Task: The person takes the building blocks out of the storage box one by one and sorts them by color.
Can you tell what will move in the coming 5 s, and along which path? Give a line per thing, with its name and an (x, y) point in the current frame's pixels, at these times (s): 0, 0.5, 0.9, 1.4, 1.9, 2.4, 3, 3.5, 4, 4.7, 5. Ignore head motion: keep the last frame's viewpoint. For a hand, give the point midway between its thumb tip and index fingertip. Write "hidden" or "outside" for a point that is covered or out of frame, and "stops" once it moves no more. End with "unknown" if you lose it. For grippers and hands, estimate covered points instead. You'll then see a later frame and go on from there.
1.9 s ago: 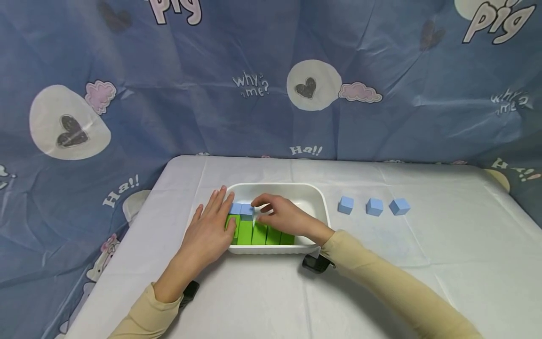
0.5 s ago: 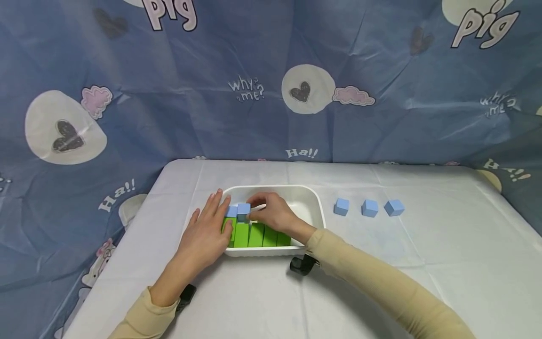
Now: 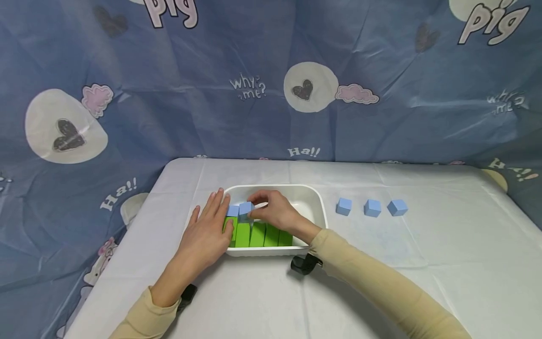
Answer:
light blue cube: (246, 210) (249, 210) (257, 207) (269, 205) (287, 199) (315, 193) (346, 186) (376, 185) (396, 188) (422, 194) (425, 200)
right hand: (242, 209) (245, 209) (253, 207) (265, 205) (284, 199) (311, 193) (343, 185) (372, 185) (392, 189) (418, 194) (422, 200)

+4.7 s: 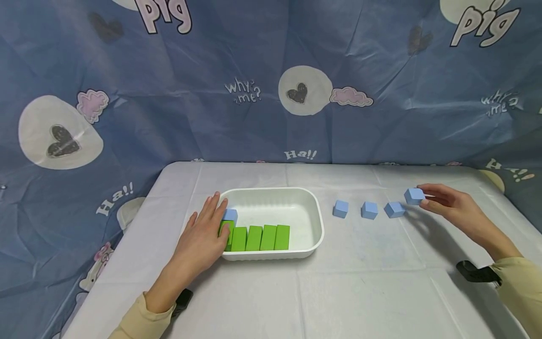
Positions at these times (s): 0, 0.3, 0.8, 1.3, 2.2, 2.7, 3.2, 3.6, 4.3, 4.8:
light blue cube: (414, 196) (418, 202) (418, 208) stops
right hand: (414, 195) (418, 202) (417, 205) (425, 202) (384, 189) (344, 190) (314, 192) (289, 198) (258, 196) (237, 202)

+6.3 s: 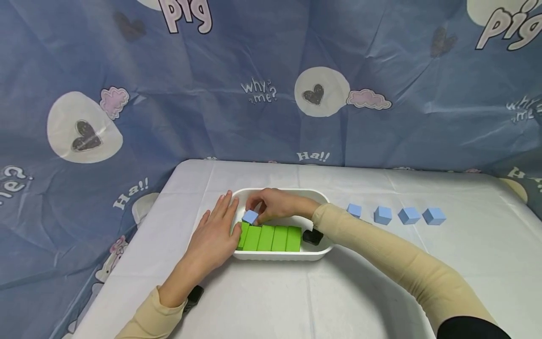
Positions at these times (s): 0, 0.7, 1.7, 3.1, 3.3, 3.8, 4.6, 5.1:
light blue cube: (250, 218) (255, 212) (270, 198) (320, 195) (329, 194) (351, 193) (391, 196) (409, 195)
right hand: (246, 219) (251, 213) (267, 198) (318, 195) (327, 193) (350, 192) (390, 194) (409, 195)

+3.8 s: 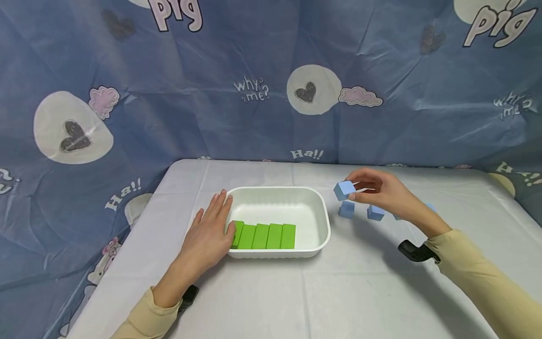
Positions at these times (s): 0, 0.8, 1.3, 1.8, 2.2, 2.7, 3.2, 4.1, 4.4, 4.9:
light blue cube: (344, 190) (384, 192) (401, 191) (418, 191) (433, 195) (448, 205) (447, 211) stops
right hand: (342, 189) (382, 191) (401, 191) (417, 192) (432, 195) (445, 203) (443, 210) (453, 205) (447, 200) (429, 192)

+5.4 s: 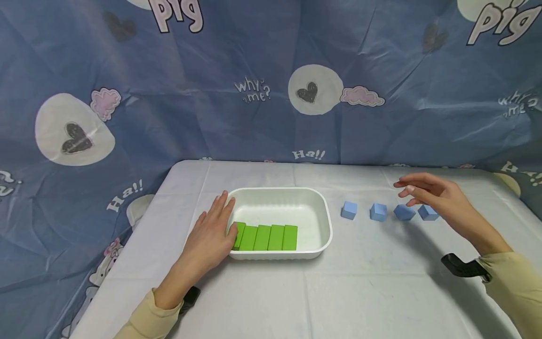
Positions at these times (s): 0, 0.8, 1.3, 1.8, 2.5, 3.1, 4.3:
right hand: (398, 186) (347, 190) (313, 203) (287, 216) (282, 228) (281, 232) (278, 228)

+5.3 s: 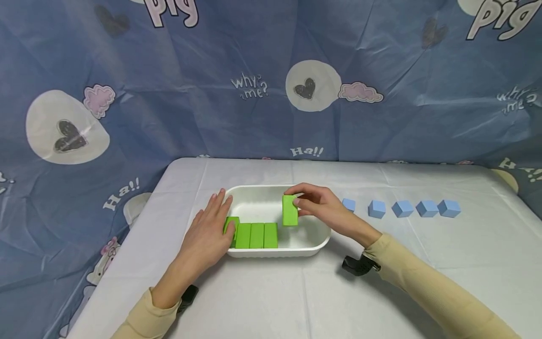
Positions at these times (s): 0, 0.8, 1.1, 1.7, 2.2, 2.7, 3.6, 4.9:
green rectangular block: (290, 210) (332, 204) (344, 214) (347, 238) (349, 241) (353, 243) (353, 249) (353, 249)
right hand: (284, 198) (328, 192) (339, 203) (338, 226) (340, 229) (345, 230) (345, 209) (278, 218)

